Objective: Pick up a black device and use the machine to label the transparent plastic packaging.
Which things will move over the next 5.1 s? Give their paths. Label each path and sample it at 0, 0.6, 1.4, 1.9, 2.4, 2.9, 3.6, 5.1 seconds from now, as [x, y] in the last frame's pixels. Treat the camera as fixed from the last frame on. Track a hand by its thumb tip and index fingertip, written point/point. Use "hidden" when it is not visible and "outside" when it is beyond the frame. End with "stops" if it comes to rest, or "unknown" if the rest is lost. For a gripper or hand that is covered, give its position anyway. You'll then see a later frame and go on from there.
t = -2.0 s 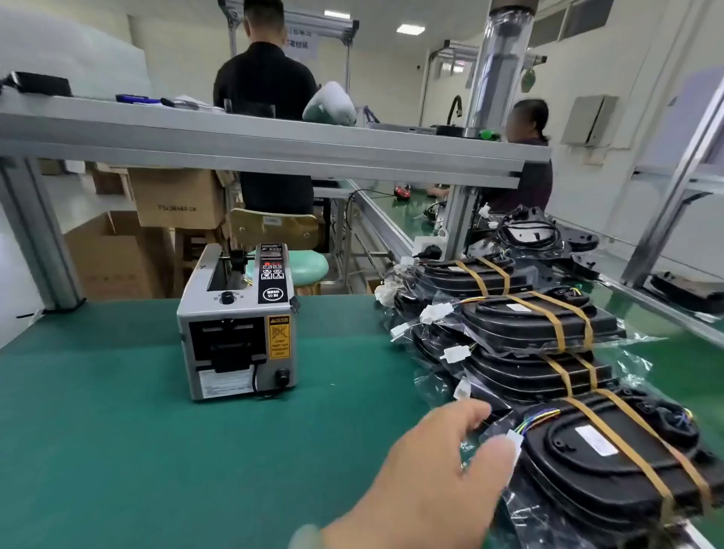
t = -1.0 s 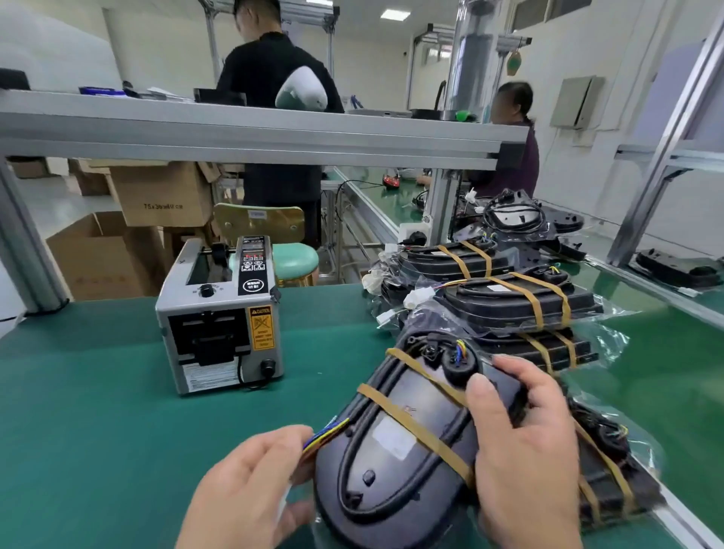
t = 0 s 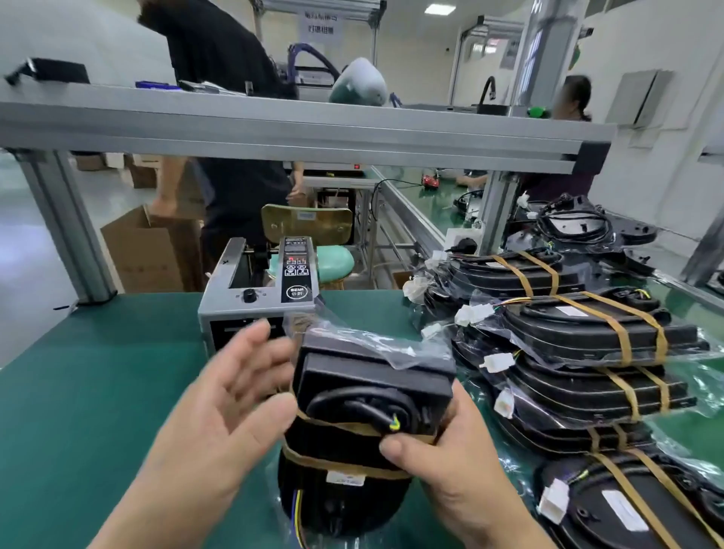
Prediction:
black tail light in clear plastic with rubber bands: [360, 428] [347, 433] [394, 391] [401, 386] [400, 386] [393, 394] stops
left hand: [306, 427]/[276, 323] [336, 322]/[320, 361] [272, 329]/[283, 338] [251, 348]/[251, 351] [252, 340]/[255, 344] [248, 337]/[250, 344] [248, 341]/[252, 342] [361, 362]/[385, 380]
right hand: [376, 456]/[387, 378] [353, 486]/[377, 368] [376, 483]/[414, 375] [376, 453]/[421, 364] [372, 452]/[415, 369] [370, 457]/[410, 367] [369, 459]/[408, 372] [360, 460]/[402, 369]

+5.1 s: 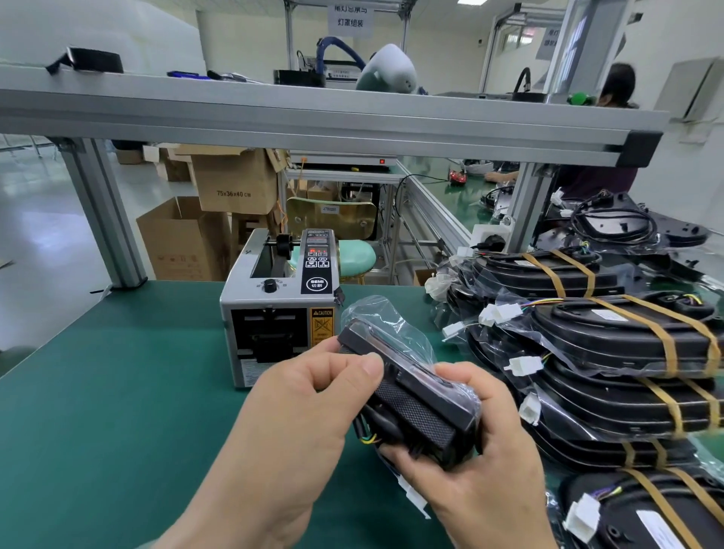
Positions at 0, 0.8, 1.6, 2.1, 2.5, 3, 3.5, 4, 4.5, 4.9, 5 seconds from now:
black tail light in clear plastic with rubber bands: [409, 394] [411, 395] [411, 395] [411, 396] [403, 399] [400, 400] [379, 416] [379, 437] [373, 438] [366, 443] [359, 444]
left hand: [380, 358]/[404, 379] [389, 352]/[408, 376] [392, 357]/[406, 386] [393, 359]/[400, 374] [397, 373]/[350, 327] [396, 366]/[385, 348] [297, 357]/[334, 374] [333, 385]/[351, 372] [321, 403]/[344, 375] [328, 372]/[329, 398] [332, 372]/[322, 400]
right hand: [376, 459]/[422, 368] [378, 457]/[426, 369] [374, 460]/[423, 373] [373, 456]/[420, 369] [373, 459]/[420, 370] [368, 460]/[413, 368] [379, 463]/[398, 378] [375, 507]/[380, 414] [371, 506]/[375, 413] [369, 523]/[365, 396] [370, 536]/[344, 389]

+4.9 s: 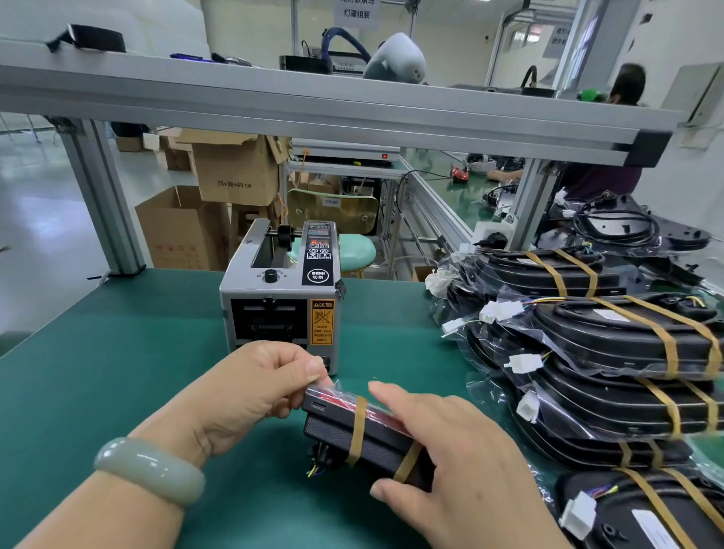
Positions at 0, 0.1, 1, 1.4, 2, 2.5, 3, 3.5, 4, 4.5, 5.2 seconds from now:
black tail light in clear plastic with rubber bands: [364, 436] [357, 437] [345, 449] [345, 448] [344, 450] [348, 447] [344, 439] stops
left hand: [328, 364]/[328, 390] [332, 365]/[320, 392] [270, 321]/[277, 328] [268, 316]/[273, 322] [270, 316]/[275, 321] [265, 321]/[268, 325] [305, 386]/[321, 397] [308, 403]/[323, 415] [310, 399]/[325, 413] [309, 400]/[320, 418] [287, 371]/[336, 368]
right hand: [365, 516]/[365, 389] [366, 529]/[344, 382] [353, 491]/[331, 391] [354, 490]/[332, 393] [354, 492]/[329, 395] [354, 489]/[332, 394] [349, 477]/[341, 382] [348, 473]/[343, 378] [347, 472]/[345, 376] stops

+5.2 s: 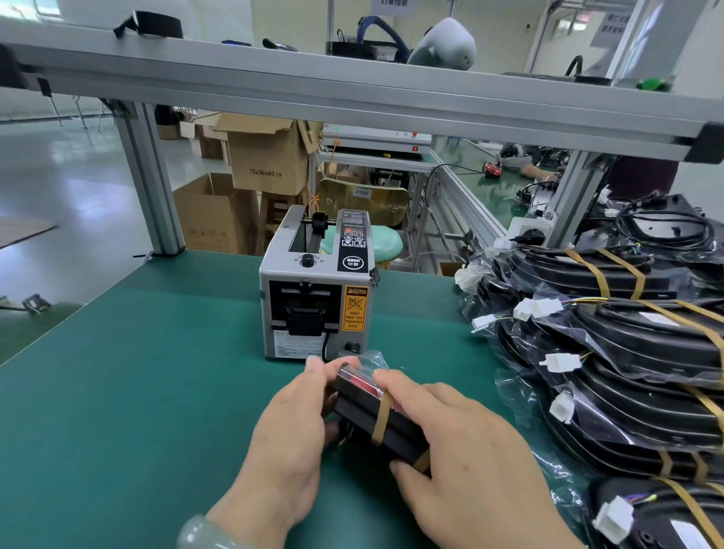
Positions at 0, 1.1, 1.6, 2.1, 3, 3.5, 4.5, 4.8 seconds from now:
black tail light in clear plastic with rubber bands: [379, 417] [440, 404] [390, 411] [409, 418] [403, 423] [408, 417] [406, 408] [406, 407]
left hand: [321, 352]/[369, 353] [354, 353]/[382, 352] [329, 354]/[359, 357] [298, 314]/[296, 322] [297, 303]/[300, 309] [360, 360]/[343, 378] [408, 407]/[398, 448] [411, 403]/[414, 440]
right hand: [381, 453]/[387, 357] [452, 449]/[478, 384] [387, 411]/[390, 384] [402, 492]/[403, 396] [397, 504]/[405, 401] [404, 499]/[408, 404] [405, 482]/[392, 406] [402, 479]/[391, 414]

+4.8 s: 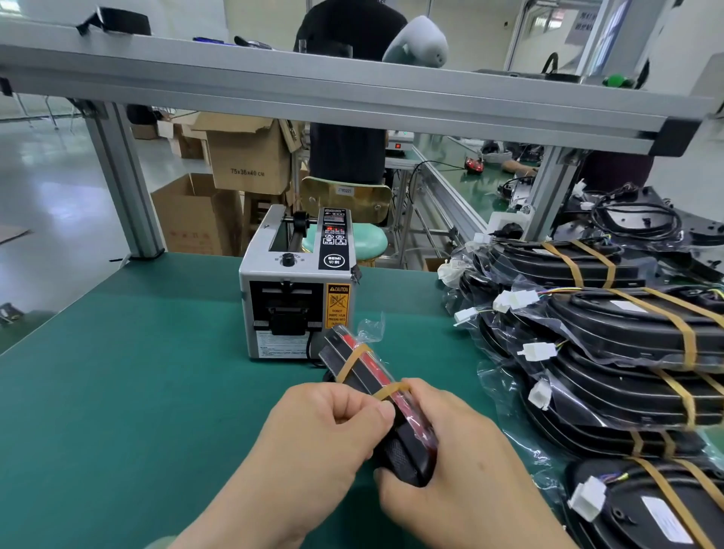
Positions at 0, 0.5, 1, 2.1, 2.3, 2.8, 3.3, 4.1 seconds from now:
black tail light in clear plastic with rubber bands: [387, 401] [385, 399] [384, 403] [392, 398] [417, 410] [392, 403] [386, 388] [411, 386]
left hand: [392, 397]/[394, 433] [390, 398]/[390, 434] [362, 383]/[346, 368] [433, 455]/[347, 321] [411, 489]/[415, 342] [383, 437]/[368, 352] [347, 337]/[356, 268] [286, 315]/[288, 321]
right hand: [384, 471]/[373, 408] [381, 463]/[378, 407] [376, 473]/[380, 404] [407, 466]/[384, 395] [412, 460]/[403, 398] [534, 365]/[506, 351] [369, 408]/[386, 317] [381, 400]/[421, 342]

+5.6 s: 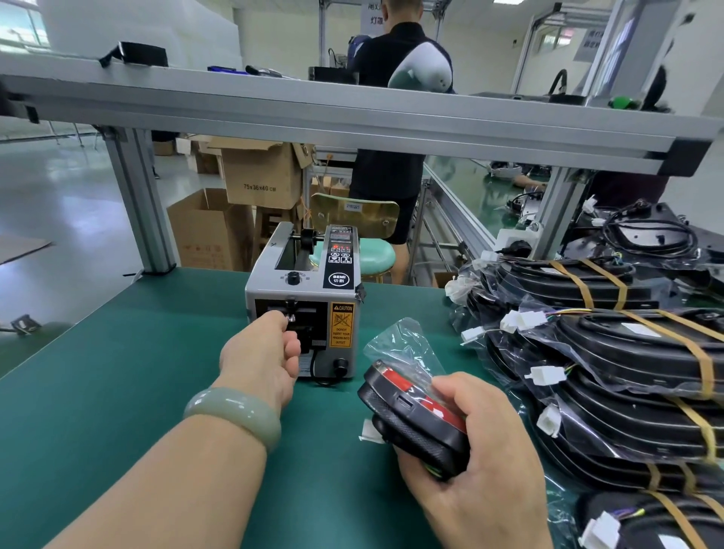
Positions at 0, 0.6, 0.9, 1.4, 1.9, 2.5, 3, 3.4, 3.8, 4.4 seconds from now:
left hand: [286, 324]/[288, 323] [364, 383]/[372, 399] [377, 398]/[398, 394] [385, 399]/[395, 405] [390, 387]/[398, 421] [389, 386]/[397, 416] [389, 383]/[397, 411] [388, 381]/[403, 405] [385, 392]/[399, 400] [392, 395]/[393, 409]

